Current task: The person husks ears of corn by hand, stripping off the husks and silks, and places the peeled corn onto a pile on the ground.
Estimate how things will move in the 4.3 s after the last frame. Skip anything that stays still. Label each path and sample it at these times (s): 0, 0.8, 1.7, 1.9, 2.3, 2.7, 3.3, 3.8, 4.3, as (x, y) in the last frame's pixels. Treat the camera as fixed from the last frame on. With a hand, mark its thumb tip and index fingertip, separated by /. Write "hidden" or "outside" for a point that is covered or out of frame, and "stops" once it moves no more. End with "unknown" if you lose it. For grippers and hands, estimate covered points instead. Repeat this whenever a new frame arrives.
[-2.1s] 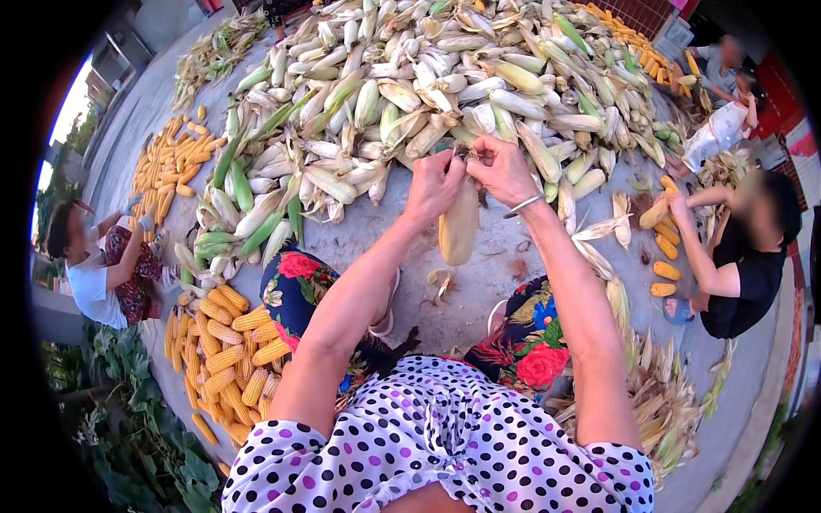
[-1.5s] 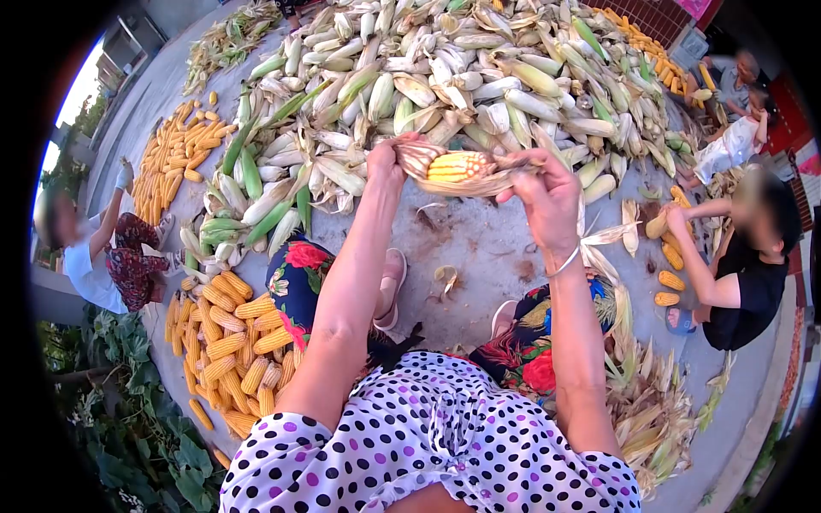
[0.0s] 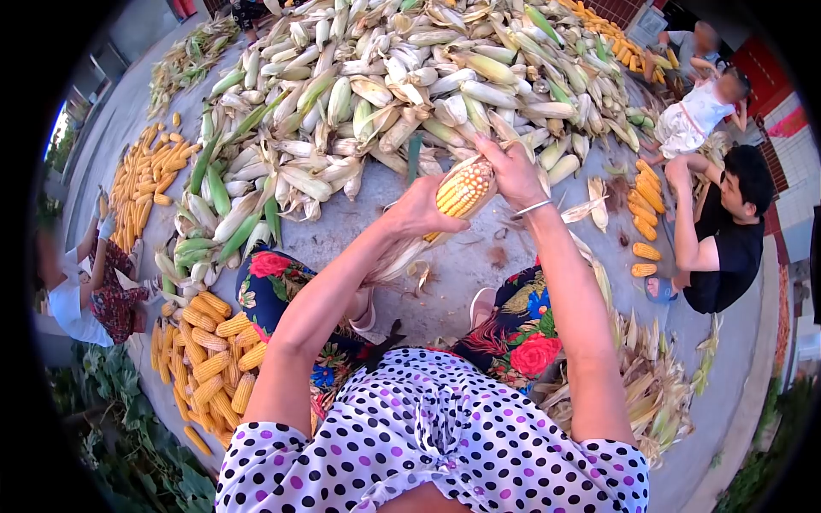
deep yellow ear of corn: (462, 191) (448, 201) (427, 252) (422, 222) (439, 235) (440, 234) (452, 236) (427, 212) (434, 206)
bundle of cream and tan corn husks: hidden hidden (490, 174) (457, 137) (493, 142) (500, 131) (532, 139) (547, 130) (602, 380)
narrow strip of corn husk: hidden hidden hidden hidden hidden hidden hidden (478, 203) (450, 231)
left hand: (465, 226)/(460, 194) (434, 166)/(467, 198) (436, 266)/(436, 254) (427, 223)/(433, 232) (431, 232)/(459, 243) (451, 253)/(446, 234) (459, 247)/(463, 245) (431, 208)/(444, 211) (448, 219)/(446, 191)
right hand: (480, 135)/(473, 158) (455, 145)/(451, 169) (534, 138)/(527, 156) (499, 154)/(496, 167) (494, 155)/(457, 156) (464, 159)/(458, 156) (500, 148)/(493, 151) (538, 162)/(558, 173) (575, 242)/(583, 240)

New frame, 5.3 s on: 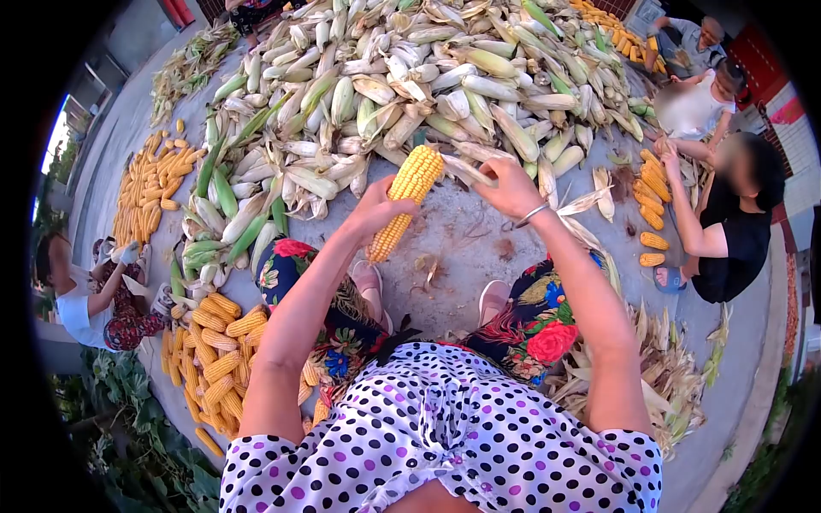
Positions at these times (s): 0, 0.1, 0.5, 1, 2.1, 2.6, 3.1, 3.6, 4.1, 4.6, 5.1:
deep yellow ear of corn: (405, 201) (405, 203) (407, 213) (413, 212) (455, 230) (273, 214) (265, 321) (264, 330) (272, 330) (297, 329) (319, 329)
narrow strip of corn husk: (462, 169) (458, 173) hidden hidden hidden (512, 139) (455, 219) (437, 242) (438, 253) (435, 236) (412, 204)
left hand: (418, 208)/(416, 191) (420, 209)/(415, 195) (419, 217)/(403, 201) (424, 226)/(404, 201) (465, 219)/(467, 216) (272, 232)/(271, 207) (275, 331)/(264, 332) (276, 334)/(261, 337) (283, 337)/(266, 334) (294, 352)/(284, 348) (298, 358)/(290, 353)
right hand: (478, 180)/(486, 167) (469, 181)/(480, 171) (435, 187)/(413, 225) (435, 190)/(413, 213) (512, 150)/(501, 160) (507, 155)/(503, 170) (475, 229)/(484, 222) (455, 252)/(462, 243) (457, 262)/(464, 255) (454, 247)/(460, 242) (428, 217)/(428, 207)

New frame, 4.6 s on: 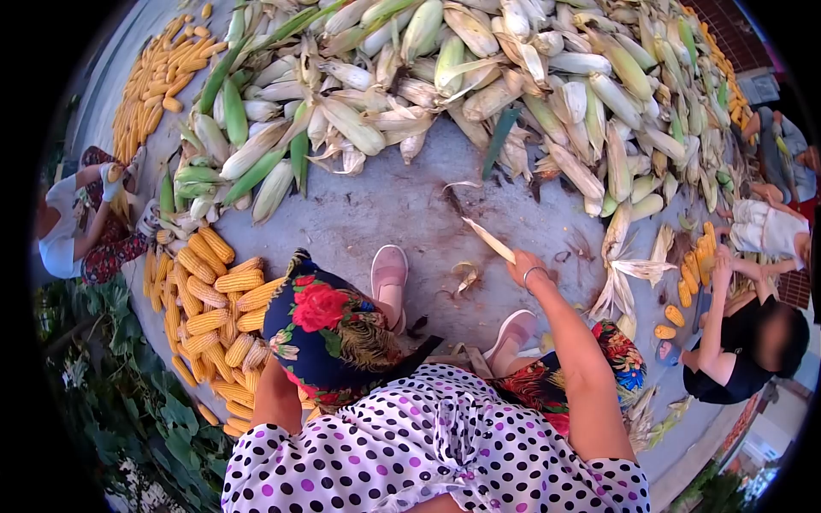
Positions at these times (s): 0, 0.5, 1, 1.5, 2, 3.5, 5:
deep yellow ear of corn: (301, 290) (326, 289) (329, 296) (330, 294) hidden hidden hidden
narrow strip of corn husk: (491, 241) (478, 193) (454, 191) (514, 261) (466, 233) (374, 220) (572, 270)
small curled husk scrap: (467, 274) (467, 274) (467, 274) hidden hidden (356, 237) hidden
left hand: (294, 314)/(283, 306) (298, 321)/(289, 313) (301, 321)/(294, 313) (311, 318)/(305, 310) (328, 300)/(325, 292) (354, 258)/(355, 257) (360, 261)/(358, 264)
right hand: (509, 264)/(516, 258) (493, 218)/(495, 203) (452, 212)/(460, 186) (498, 278)/(492, 275) (452, 224)/(461, 215) (382, 253)/(361, 242) (552, 275)/(563, 272)

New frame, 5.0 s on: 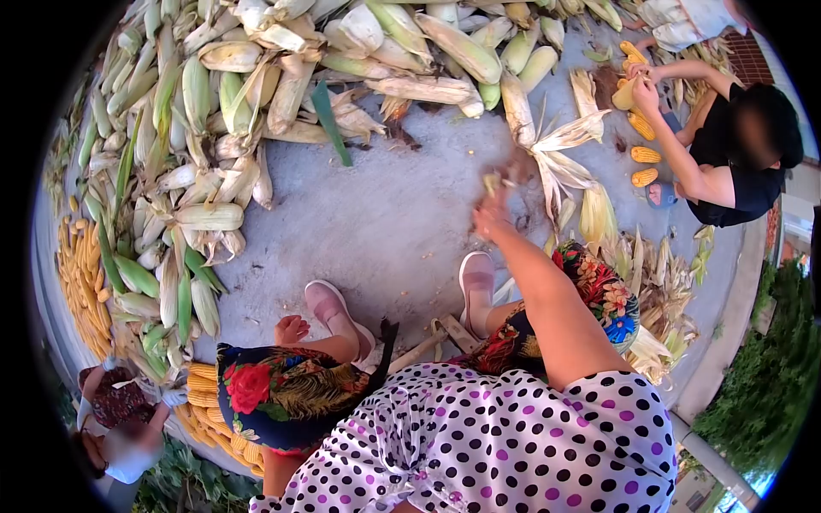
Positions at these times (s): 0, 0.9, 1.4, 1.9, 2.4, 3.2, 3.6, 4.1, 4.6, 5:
pale yellow ear of corn: (517, 110) (514, 110) (487, 138) (321, 252) (306, 245) (273, 280) (264, 291) (312, 191) (347, 268) (483, 241)
left hand: (297, 316)/(300, 317) (228, 296)/(232, 294) (292, 205)/(296, 203) (235, 184)/(270, 174) (173, 259)/(212, 253) (165, 238)/(183, 213) (115, 265)/(134, 241) (176, 217)/(181, 189) (240, 258)/(259, 251) (343, 421)/(389, 432)
right hand: (476, 207)/(489, 195) (500, 143)/(517, 150) (470, 171)/(467, 179) (372, 328)/(370, 315) (393, 256)/(384, 250) (389, 359)/(394, 350) (411, 334)/(399, 321) (357, 222)/(347, 223) (305, 297)/(320, 238) (568, 91)/(540, 102)

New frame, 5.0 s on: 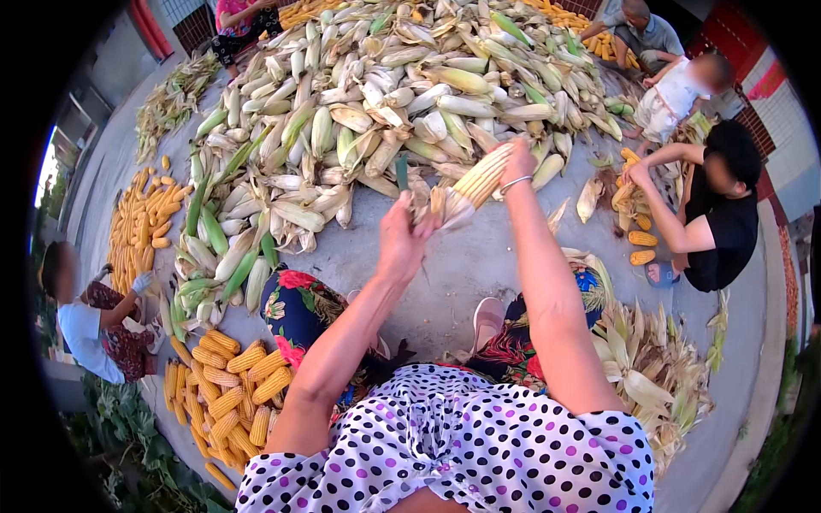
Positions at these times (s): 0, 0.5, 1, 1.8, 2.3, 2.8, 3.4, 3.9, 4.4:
pale yellow ear of corn: (477, 181) (485, 180) (430, 235) (430, 255) (422, 272) (444, 262) (409, 252) (455, 250) (464, 251)
bundle of pale dry corn husks: hidden hidden (471, 193) (482, 203) (459, 193) (498, 168) (562, 245) hidden hidden
left hand: (405, 198)/(421, 216) (460, 225)/(467, 234) (432, 215)/(446, 227) (442, 244)/(439, 235) (434, 273)/(432, 256) (441, 241)/(458, 253) (411, 231)/(422, 245) (460, 227)/(471, 244) (466, 230)/(486, 247)
right hand: (518, 136)/(507, 142) (513, 132)/(489, 150) (521, 145)/(513, 164) (462, 196)/(438, 201) (459, 202)/(445, 205) (492, 180)/(487, 171) (593, 257)/(603, 246) (562, 234)/(559, 215) (516, 180)/(516, 201)

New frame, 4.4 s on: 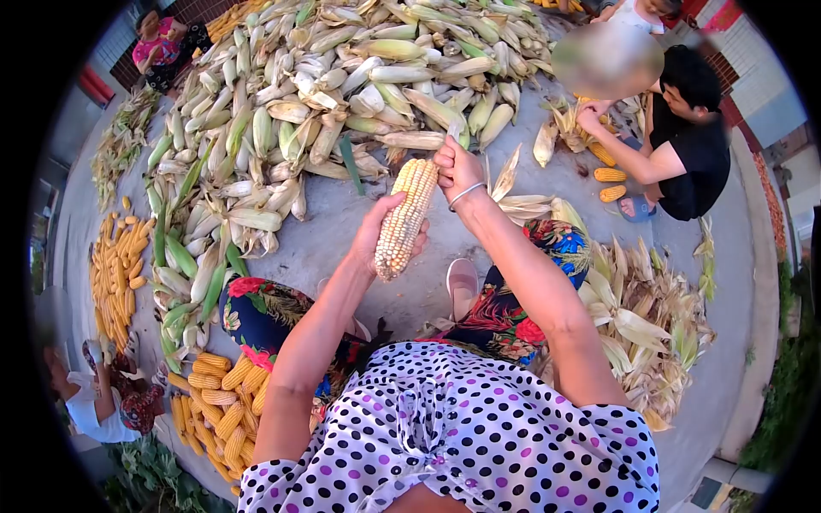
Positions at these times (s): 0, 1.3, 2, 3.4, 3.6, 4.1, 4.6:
pale yellow ear of corn: (404, 218) (429, 214) (436, 210) (281, 386) stops
left hand: (401, 196)/(427, 209) (420, 239)/(417, 212) (335, 261)/(339, 233) (287, 383)/(287, 395) (296, 385)/(289, 394) stops
right hand: (449, 134)/(453, 155) (455, 217)/(440, 195) (464, 220)/(467, 198) (401, 222)/(399, 212) (391, 223)/(389, 211) stops

